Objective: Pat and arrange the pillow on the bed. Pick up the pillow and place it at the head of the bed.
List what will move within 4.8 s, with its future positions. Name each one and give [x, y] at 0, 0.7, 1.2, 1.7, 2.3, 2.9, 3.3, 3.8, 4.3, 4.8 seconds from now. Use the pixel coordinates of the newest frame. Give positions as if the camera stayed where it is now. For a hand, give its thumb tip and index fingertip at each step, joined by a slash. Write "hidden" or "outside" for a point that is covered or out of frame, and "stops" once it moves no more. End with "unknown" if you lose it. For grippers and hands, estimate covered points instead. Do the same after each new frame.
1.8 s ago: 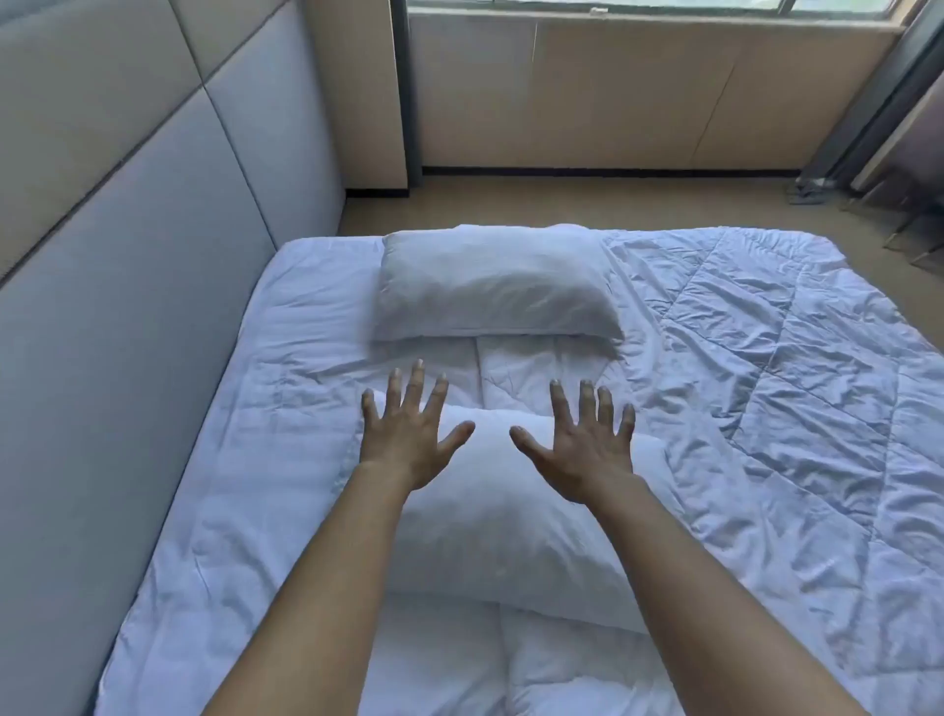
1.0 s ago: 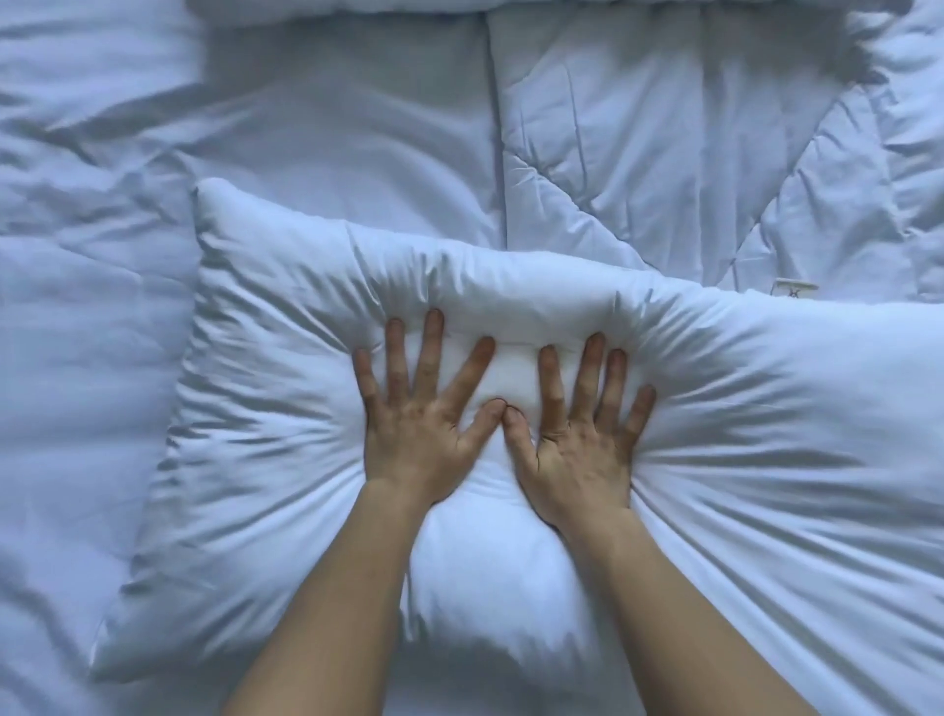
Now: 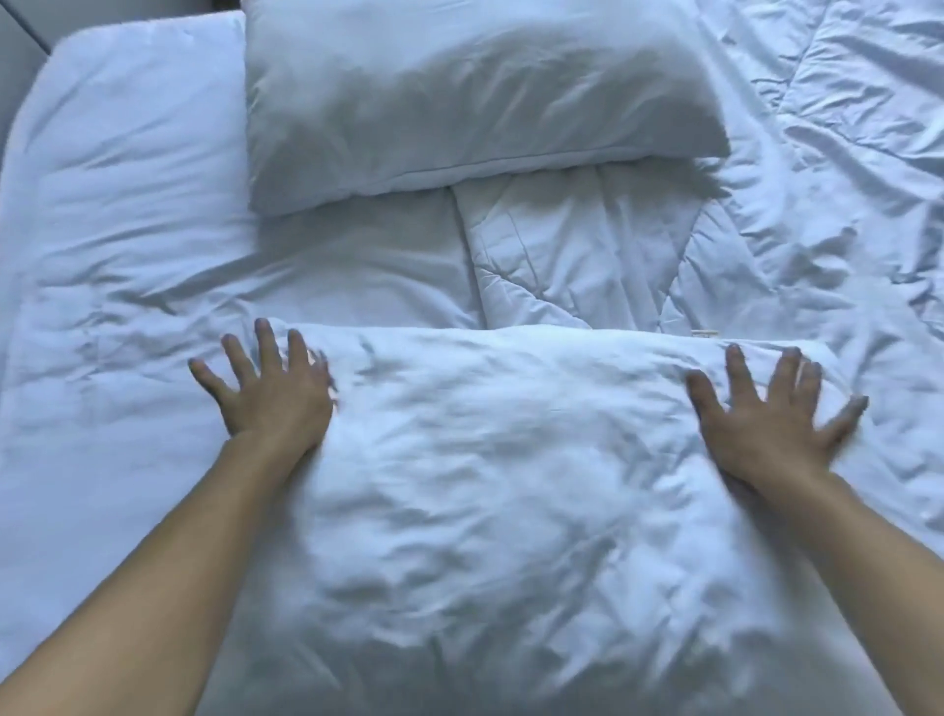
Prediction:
white pillow with a tag: [538, 524] [615, 550] [598, 524] [565, 523] [552, 475] [595, 301] [663, 484] outside outside hidden
left hand: [326, 360]/[295, 327] [384, 655]/[330, 590] [313, 677]/[240, 638] [486, 411]/[465, 362] [419, 330]/[389, 364] [354, 82]/[328, 156] [299, 402]/[258, 405] outside [245, 713]/outside unknown
right hand: [705, 368]/[745, 347] [727, 613]/[770, 549] outside/[919, 708] [596, 412]/[615, 356] [635, 343]/[663, 377] [856, 81]/[877, 141] outside outside outside unknown

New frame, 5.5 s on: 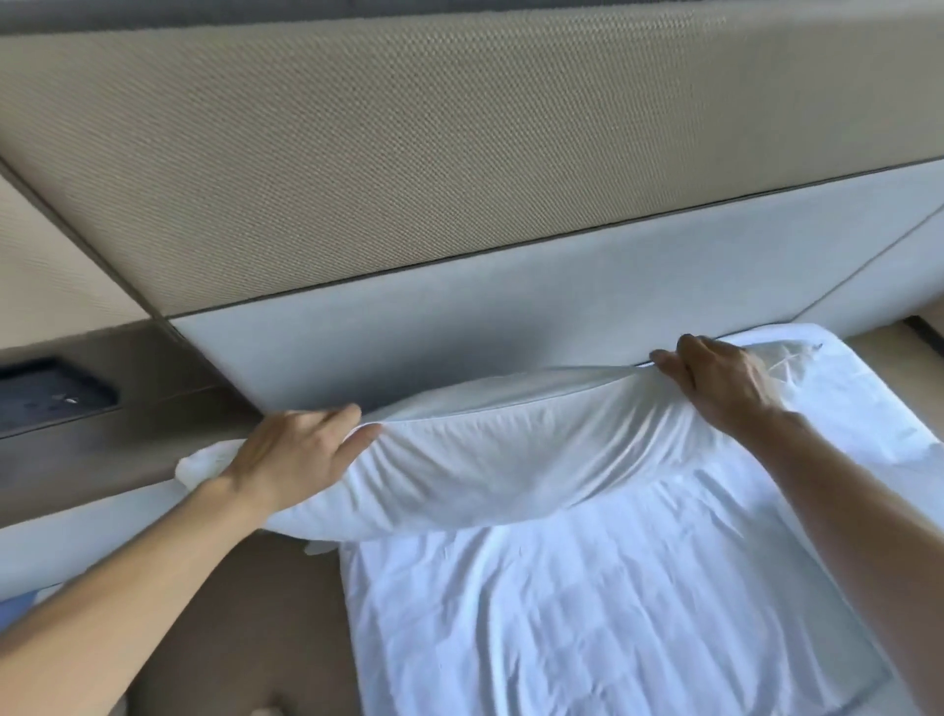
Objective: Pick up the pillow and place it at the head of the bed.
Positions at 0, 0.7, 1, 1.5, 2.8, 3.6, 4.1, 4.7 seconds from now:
white pillow with a tag: [509, 450] [472, 426] [474, 424] [501, 402] [509, 422] [486, 434] [450, 428] [459, 395]
left hand: [373, 423]/[332, 437] [348, 404]/[319, 423] [351, 396]/[318, 415] [367, 367]/[334, 388] [575, 329]/[591, 331] [570, 366]/[550, 351] [420, 363]/[427, 365] [512, 446]/[533, 423]
right hand: [659, 352]/[695, 370] [580, 317]/[590, 336] [578, 310]/[595, 332] [609, 282]/[623, 307] [689, 319]/[658, 310] [654, 314]/[643, 283] [569, 330]/[546, 326] [610, 399]/[646, 393]

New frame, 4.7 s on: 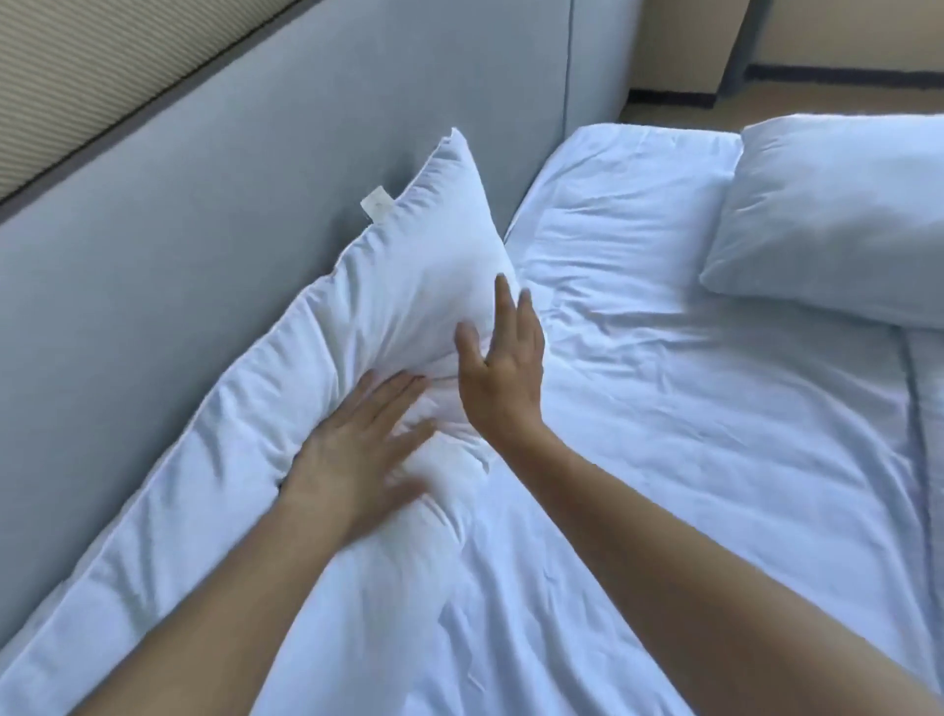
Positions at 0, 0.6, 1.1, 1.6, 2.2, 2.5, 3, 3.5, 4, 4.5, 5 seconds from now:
white pillow with a tag: [302, 495] [357, 385] [335, 411] [307, 523] [250, 654] outside outside outside [266, 645] [305, 605] [305, 605]
left hand: [418, 490]/[421, 436] [479, 342]/[483, 305] [496, 351]/[504, 302] [410, 554]/[428, 463] outside outside unknown
right hand: [466, 324]/[498, 281] [553, 350]/[542, 360] [521, 370]/[525, 361] [438, 558]/[455, 542] outside outside unknown

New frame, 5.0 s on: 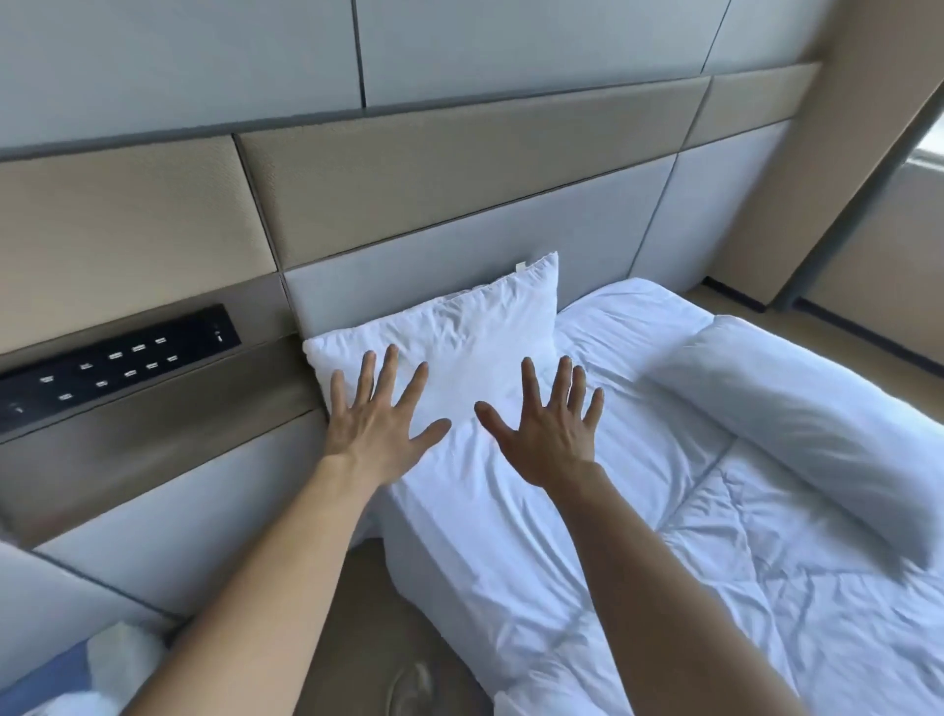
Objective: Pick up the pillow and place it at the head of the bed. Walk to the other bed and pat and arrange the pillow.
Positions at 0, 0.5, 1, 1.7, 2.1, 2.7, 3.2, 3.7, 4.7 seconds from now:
left hand: [446, 416]/[421, 358] [535, 689]/[520, 576] outside unknown
right hand: [482, 404]/[530, 357] [614, 691]/[700, 627] outside unknown

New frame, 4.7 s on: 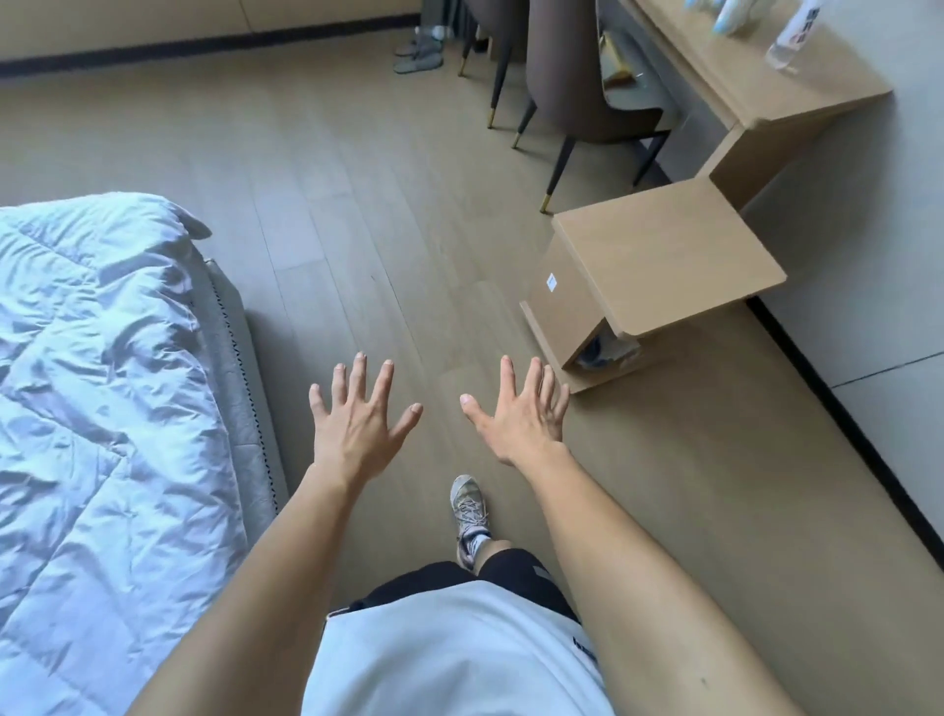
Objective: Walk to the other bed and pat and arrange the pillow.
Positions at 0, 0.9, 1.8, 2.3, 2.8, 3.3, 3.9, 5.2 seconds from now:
left hand: [417, 405]/[385, 363] [304, 128]/[272, 111] outside outside outside outside outside outside
right hand: [468, 394]/[512, 357] [336, 110]/[364, 88] outside outside outside outside outside outside

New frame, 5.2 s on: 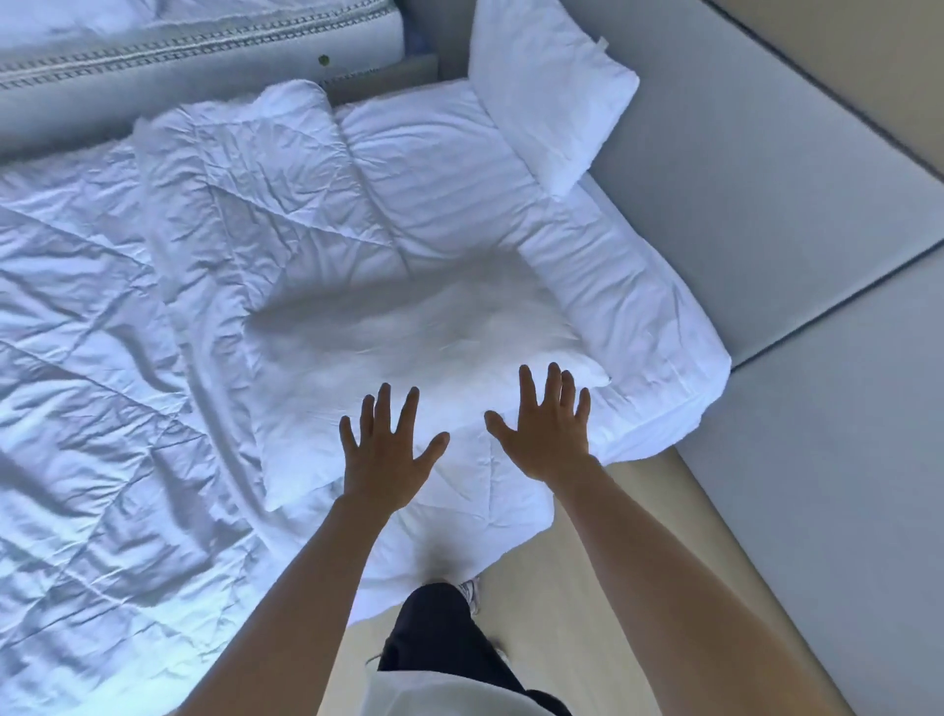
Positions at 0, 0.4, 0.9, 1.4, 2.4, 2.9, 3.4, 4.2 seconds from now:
left hand: [441, 434]/[411, 391] [402, 346]/[376, 323] [394, 343]/[372, 320] [394, 345]/[373, 326] [412, 335]/[401, 314] [415, 363]/[401, 339] [347, 409]/[312, 394] [438, 355]/[419, 332]
right hand: [490, 410]/[528, 366] [413, 336]/[434, 298] [406, 339]/[415, 307] [403, 337]/[410, 310] [414, 328]/[408, 310] [407, 352]/[403, 330] [514, 354]/[526, 329] [438, 356]/[435, 330]

